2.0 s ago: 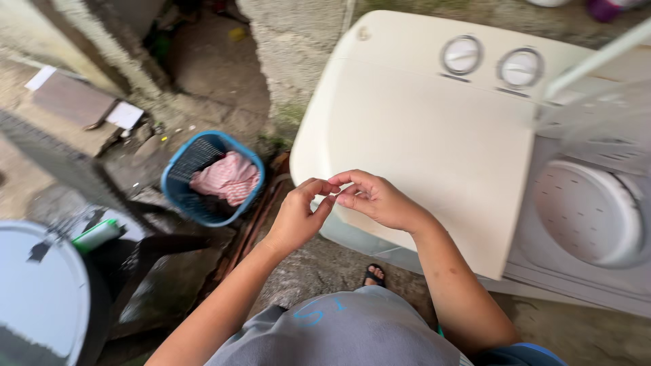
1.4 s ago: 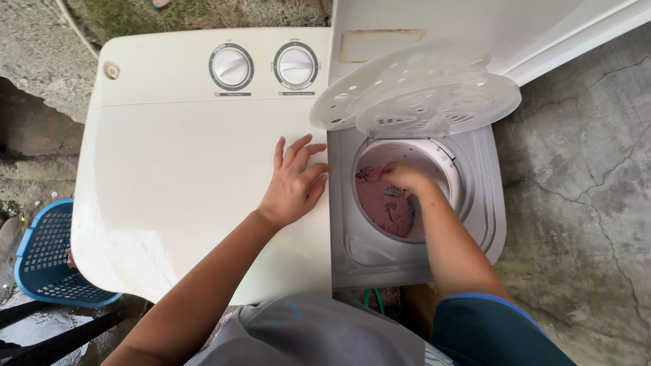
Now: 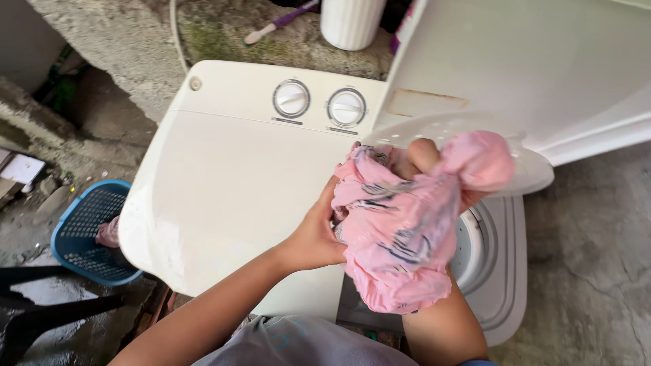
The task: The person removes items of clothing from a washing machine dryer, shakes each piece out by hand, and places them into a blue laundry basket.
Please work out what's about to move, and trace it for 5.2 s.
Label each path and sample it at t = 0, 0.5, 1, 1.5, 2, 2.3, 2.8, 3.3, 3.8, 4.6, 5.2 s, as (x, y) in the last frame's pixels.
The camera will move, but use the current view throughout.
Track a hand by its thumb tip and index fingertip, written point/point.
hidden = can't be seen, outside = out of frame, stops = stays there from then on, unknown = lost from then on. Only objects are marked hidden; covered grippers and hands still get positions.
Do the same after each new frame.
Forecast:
pink printed shirt: (407, 224) (104, 303) outside outside outside outside outside outside outside outside outside
left hand: (367, 255)/(352, 170) outside outside outside outside outside outside outside outside outside outside
right hand: (411, 189)/(391, 179) (192, 192)/(175, 194) (78, 175)/(82, 171) (62, 182)/(52, 181) outside outside outside outside outside outside outside

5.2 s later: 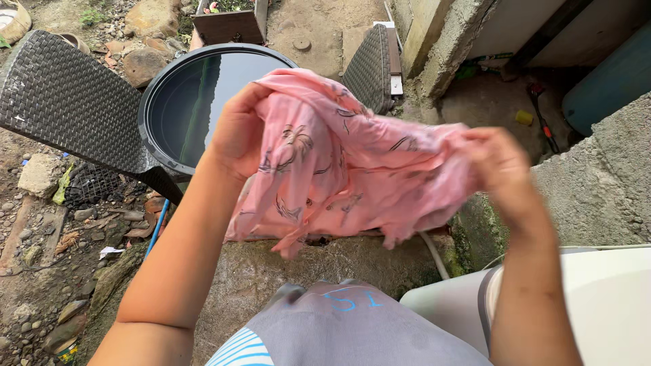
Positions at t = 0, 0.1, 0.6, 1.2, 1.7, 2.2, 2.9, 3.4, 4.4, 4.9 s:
pink printed shirt: (341, 168) (319, 168) (306, 170) (346, 199) (391, 211) (367, 216) (373, 217) (355, 223) (355, 227) (349, 233)
left hand: (271, 82)/(311, 85) (296, 85)/(339, 89) (271, 72)/(306, 72) (260, 140)/(257, 142) (389, 224)/(391, 201) (367, 194)/(368, 183) (342, 210)/(342, 202) (352, 196)/(359, 193) (355, 199)/(357, 198) (347, 196)/(350, 196)
right hand: (468, 148)/(462, 141) (375, 212)/(384, 180) (338, 208)/(341, 222) (420, 187)/(396, 162) (416, 194)/(412, 165) (383, 205)/(387, 199) (441, 189)/(428, 178) (389, 199)/(383, 200) (370, 204)/(368, 202) (375, 205)/(365, 202)

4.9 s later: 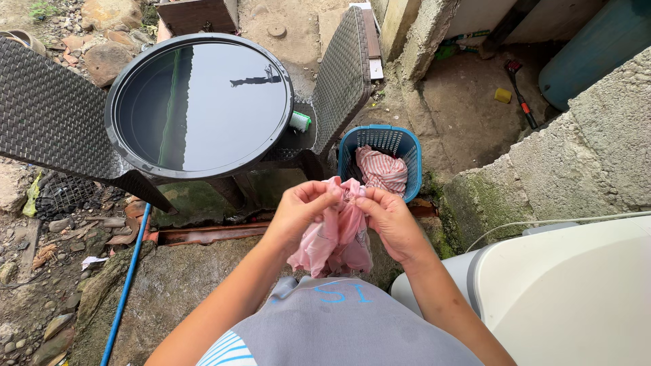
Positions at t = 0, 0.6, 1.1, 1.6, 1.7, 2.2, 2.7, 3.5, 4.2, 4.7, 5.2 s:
pink printed shirt: (338, 229) (337, 211) (335, 230) (341, 214) (343, 209) (336, 181) (317, 179) (373, 183) (322, 203) (350, 183) (366, 204)
left hand: (333, 192)/(336, 191) (312, 173)/(314, 172) (341, 199)/(345, 188) (316, 174)/(320, 171) (300, 150)/(305, 151) (355, 75)/(366, 75) (256, 55)/(258, 46) (261, 122)/(277, 127) (279, 126)/(312, 124) (274, 117)/(280, 126) (311, 138)/(299, 130)
right hand: (363, 199)/(352, 196) (393, 183)/(372, 173) (356, 200)/(348, 197) (391, 183)/(374, 179) (396, 180)/(383, 181) (392, 182)/(391, 170) (423, 153)/(394, 141) (553, 138)/(536, 150) (348, 221)/(334, 199) (453, 174)/(440, 166) (455, 145)/(427, 140)

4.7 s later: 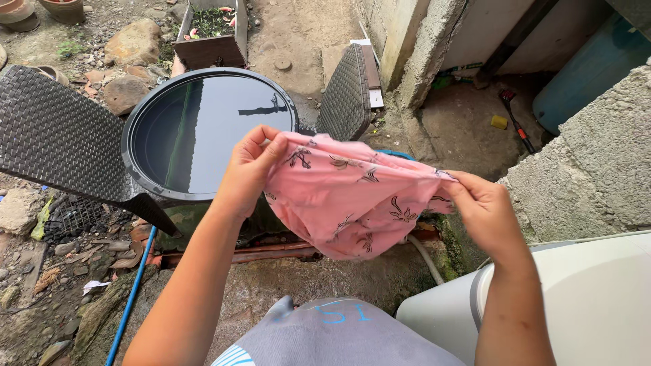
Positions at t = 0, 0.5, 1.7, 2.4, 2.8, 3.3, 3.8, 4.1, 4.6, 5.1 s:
pink printed shirt: (351, 195) (367, 213) (366, 215) (351, 205) (347, 205) (336, 208) (291, 199) (310, 212) (371, 226) (377, 223)
left hand: (282, 135)/(287, 142) (315, 153)/(304, 146) (295, 149)/(305, 149) (297, 153)/(295, 164) (287, 151)/(287, 171) (294, 128)/(320, 135) (179, 97)/(204, 101) (174, 115)/(191, 145) (354, 253)/(350, 246) (358, 243)/(365, 238)
right hand: (447, 186)/(435, 179) (446, 157)/(420, 153) (412, 172)/(392, 177) (423, 182)/(421, 188) (422, 175)/(416, 183) (403, 207)/(415, 181) (390, 220)/(387, 219) (431, 188)/(420, 199) (379, 166)/(362, 163) (414, 168)/(403, 156)

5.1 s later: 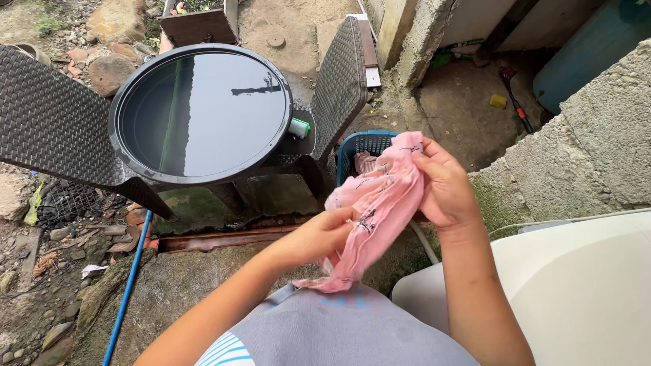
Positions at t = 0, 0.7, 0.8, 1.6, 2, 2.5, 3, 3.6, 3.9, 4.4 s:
pink printed shirt: (374, 208) (380, 200) (379, 200) (366, 213) (360, 212) (360, 211) (358, 212) (360, 213) (357, 213) (354, 215)
left hand: (356, 229)/(362, 223) (362, 211)/(370, 201) (364, 212)/(371, 205) (360, 192)/(369, 189) (355, 185)/(364, 186) (354, 192)/(358, 189) (361, 197)/(358, 193) (364, 188)/(362, 185) stops
right hand: (414, 152)/(403, 138) (405, 176)/(408, 121) (402, 173)/(403, 124) (378, 194)/(401, 182) (380, 195)/(377, 190) (399, 178)/(395, 178) (387, 191)/(381, 185) (395, 180)/(390, 177) (382, 183)/(375, 182) (376, 190)/(372, 186)

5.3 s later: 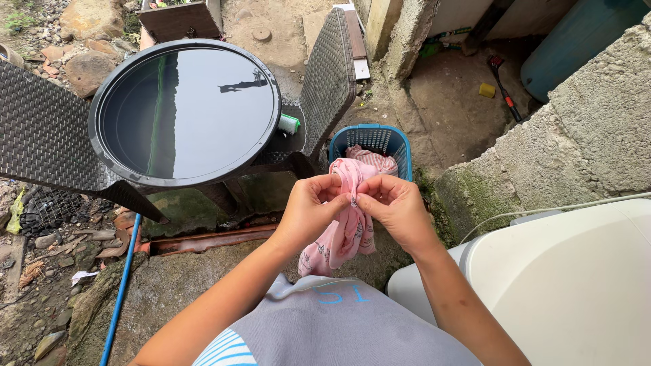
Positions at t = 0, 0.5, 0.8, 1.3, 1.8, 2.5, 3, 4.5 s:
left hand: (350, 197)/(350, 187) (348, 188)/(347, 189) (355, 188)/(353, 189) (354, 193)/(352, 192) (356, 193)/(353, 195) (353, 193)/(351, 188) (349, 194)/(345, 183) (332, 175)/(326, 174)
right hand: (358, 199)/(358, 192) (358, 196)/(362, 196) (375, 192)/(378, 192) (358, 200)/(365, 196) (365, 198)/(372, 197) (358, 201)/(367, 194) (363, 188)/(355, 180) (402, 167)/(398, 163)

